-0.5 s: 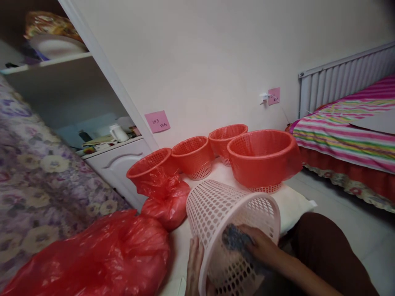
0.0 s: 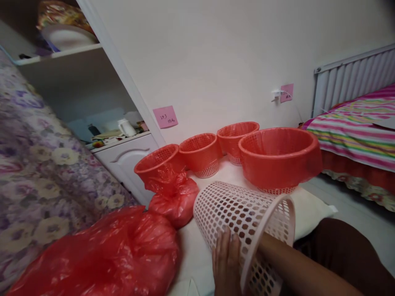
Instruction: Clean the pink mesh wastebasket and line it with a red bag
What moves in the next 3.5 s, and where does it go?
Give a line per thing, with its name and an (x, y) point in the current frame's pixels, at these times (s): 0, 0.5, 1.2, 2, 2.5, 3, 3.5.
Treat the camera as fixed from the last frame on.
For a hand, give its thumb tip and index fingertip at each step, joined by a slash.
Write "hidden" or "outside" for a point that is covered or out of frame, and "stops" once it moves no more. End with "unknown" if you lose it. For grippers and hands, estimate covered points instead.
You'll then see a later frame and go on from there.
pink mesh wastebasket: (242, 230) (246, 233) (250, 229) (247, 238) (247, 232) (249, 233) (243, 240)
dark gray cleaning cloth: (258, 260) (264, 276) (263, 239) hidden hidden (259, 274) (261, 222)
left hand: (239, 267)/(234, 238) (239, 271)/(236, 236) (241, 267)/(243, 230) (223, 284)/(222, 253) (246, 274)/(248, 237) (239, 270)/(245, 237) (229, 256)/(239, 217)

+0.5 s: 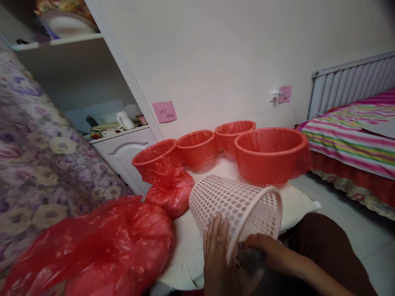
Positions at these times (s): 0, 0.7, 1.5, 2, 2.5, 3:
dark gray cleaning cloth: (249, 260) (251, 230) hidden hidden (244, 258) (250, 214)
left hand: (226, 253)/(225, 223) (228, 249)/(232, 217) (211, 263)/(211, 236) (232, 255)/(236, 223) (226, 251)/(233, 222) (218, 239)/(229, 206)
right hand: (267, 266)/(249, 263) (265, 239)/(250, 220) unknown

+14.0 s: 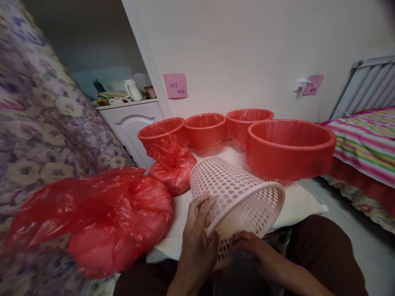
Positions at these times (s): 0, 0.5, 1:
left hand: (205, 233)/(215, 201) (215, 236)/(216, 210) (216, 232)/(216, 209)

